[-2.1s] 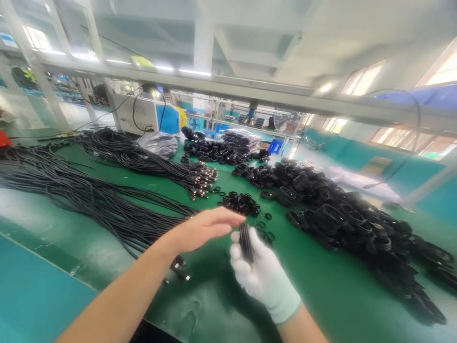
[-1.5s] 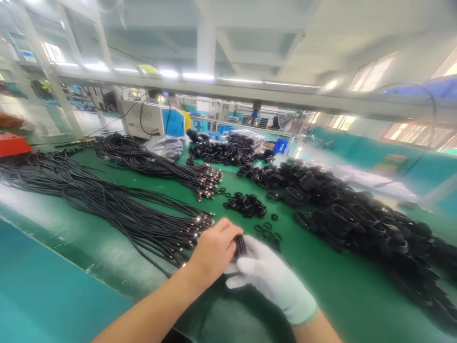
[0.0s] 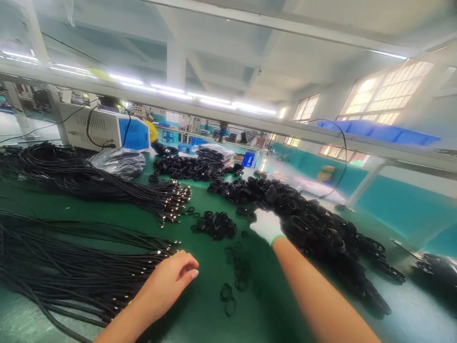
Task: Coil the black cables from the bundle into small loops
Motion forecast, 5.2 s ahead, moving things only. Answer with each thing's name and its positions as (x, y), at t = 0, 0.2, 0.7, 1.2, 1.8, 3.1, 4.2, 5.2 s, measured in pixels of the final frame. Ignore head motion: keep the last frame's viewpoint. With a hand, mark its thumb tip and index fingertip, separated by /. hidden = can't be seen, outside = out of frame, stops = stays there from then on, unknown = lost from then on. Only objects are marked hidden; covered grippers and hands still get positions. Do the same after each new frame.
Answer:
black cable: hidden hidden hidden hidden (124, 250) (170, 222) (220, 260) (234, 299)
left hand: (196, 270)/(198, 274) (194, 274)/(195, 279) (204, 325)/(207, 311) (65, 248)/(69, 246) (113, 237)/(114, 230) (114, 201)/(125, 203) (192, 268)/(192, 277) (197, 273)/(194, 288)
right hand: (252, 220)/(256, 214) (251, 217)/(253, 213) (249, 228)/(247, 230) (210, 262)/(206, 254) (142, 299)/(153, 269) (216, 229)/(213, 215) (260, 250)/(251, 257) (245, 266)/(235, 272)

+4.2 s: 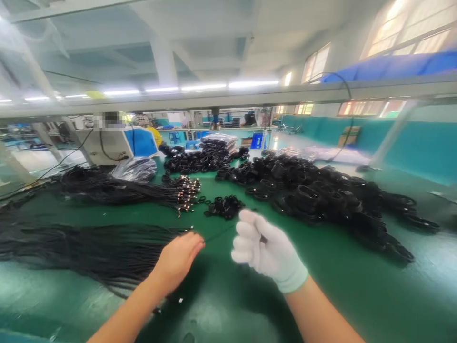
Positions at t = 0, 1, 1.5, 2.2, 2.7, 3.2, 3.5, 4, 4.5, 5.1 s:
black cable: (223, 232) (236, 259) (210, 286) (219, 291) (230, 262) (212, 304) (225, 274) (210, 304) (220, 270) (208, 284)
left hand: (203, 242)/(206, 249) (207, 245)/(207, 256) (203, 274)/(198, 274) (217, 259)/(215, 261) (196, 287)/(194, 299) (209, 274)/(208, 271) (193, 255)/(196, 263) (202, 283)/(198, 281) (190, 272)/(193, 284) (203, 281)/(193, 286)
right hand: (252, 218)/(244, 224) (235, 231)/(228, 237) (207, 267)/(194, 267) (212, 283)/(187, 279) (227, 240)/(213, 228) (204, 297)/(182, 298) (220, 257)/(207, 249) (200, 291)/(189, 290) (217, 247)/(206, 239) (201, 266)/(195, 262)

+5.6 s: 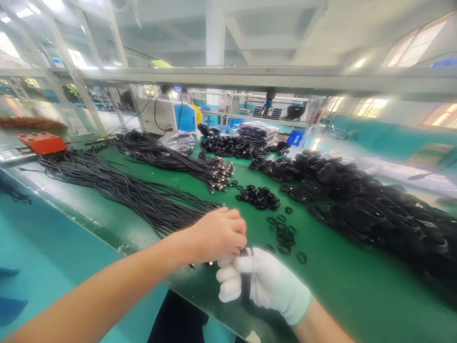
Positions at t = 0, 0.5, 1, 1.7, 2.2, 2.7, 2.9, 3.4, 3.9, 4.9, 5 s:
black cable: (246, 276) (244, 267) (246, 258) (257, 273) (262, 276) (258, 253) (255, 250) (251, 257) (247, 257) stops
left hand: (242, 249)/(235, 249) (235, 244)/(241, 248) (238, 255)/(242, 250) (244, 262)/(255, 263) (257, 270)/(271, 270) (247, 242)/(264, 247) (246, 239)/(262, 244) (244, 234)/(247, 238) (235, 241)/(243, 237) (239, 236)/(250, 235) (241, 237)/(249, 235)
right hand: (238, 261)/(223, 264) (242, 264)/(228, 265) (242, 276)/(227, 287) (252, 292)/(246, 325) (257, 304)/(238, 322) (253, 282)/(240, 231) (247, 273)/(234, 242) (245, 247)/(232, 242) (240, 252)/(231, 253) (237, 256)/(231, 250) (237, 257)/(232, 252)

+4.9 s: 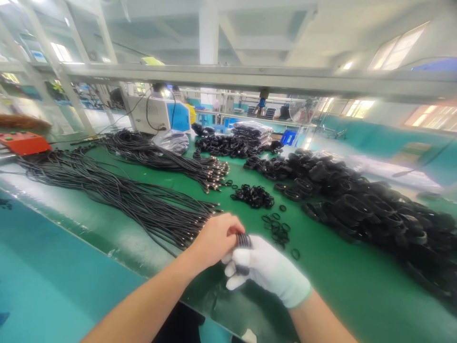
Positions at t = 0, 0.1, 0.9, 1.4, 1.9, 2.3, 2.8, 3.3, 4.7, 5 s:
black cable: (243, 252) (241, 254) (244, 254) (244, 251) (302, 226) (306, 224) (274, 230) (272, 235) (271, 236) (264, 234)
small black elastic band: hidden hidden hidden hidden hidden hidden (254, 232) (250, 251) (245, 216) (257, 221)
left hand: (233, 236)/(244, 235) (236, 237)/(243, 235) (232, 238)/(239, 235) (238, 241)/(239, 240) (247, 216)/(247, 218) (265, 223)/(264, 223) (261, 227)/(252, 237) (244, 250)/(245, 252) (257, 226)/(267, 212) (257, 226)/(270, 215)
right hand: (232, 257)/(225, 251) (232, 258)/(227, 253) (236, 256)/(228, 252) (230, 262)/(224, 251) (298, 212)/(289, 210) (302, 212)/(295, 210) (267, 224)/(262, 221) (265, 249)/(259, 230) (266, 256)/(249, 223) (271, 221)/(251, 231)

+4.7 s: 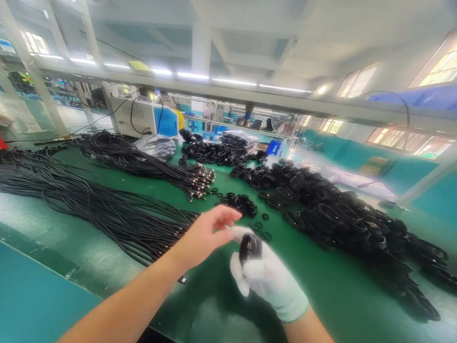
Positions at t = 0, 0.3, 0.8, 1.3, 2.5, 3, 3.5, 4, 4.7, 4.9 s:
black cable: (250, 249) (244, 246) (233, 239) (229, 249) hidden hidden hidden hidden hidden hidden
black cable: hidden hidden hidden hidden hidden hidden hidden hidden (165, 187) (155, 171)
small black elastic band: (226, 228) (238, 233) hidden hidden hidden hidden hidden hidden hidden hidden
left hand: (237, 239)/(247, 223) (237, 238)/(250, 226) (234, 243)/(232, 246) (221, 240)/(227, 240) (222, 236)/(224, 240) (227, 249)/(225, 249) (148, 200)/(148, 197) (130, 203)/(129, 199) (159, 184)/(161, 187) (159, 177)/(164, 185)
right hand: (244, 270)/(230, 235) (251, 232)/(231, 243) (233, 256)/(228, 236) (228, 262)/(221, 242) (274, 201)/(278, 196) (265, 196)/(267, 200) unknown

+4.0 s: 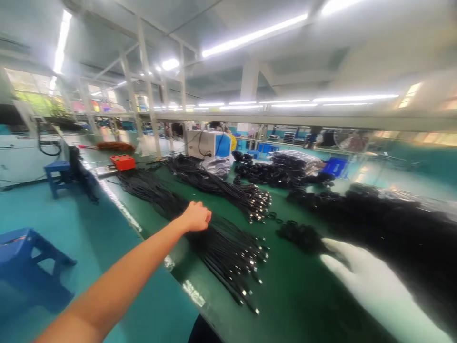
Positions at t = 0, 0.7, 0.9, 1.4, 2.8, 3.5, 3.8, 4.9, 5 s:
black cable: hidden (239, 206) (237, 192) (346, 279) outside outside outside (369, 334) outside
left hand: (207, 215)/(206, 212) (235, 203)/(235, 206) (241, 198)/(242, 205) (314, 246)/(315, 253) unknown

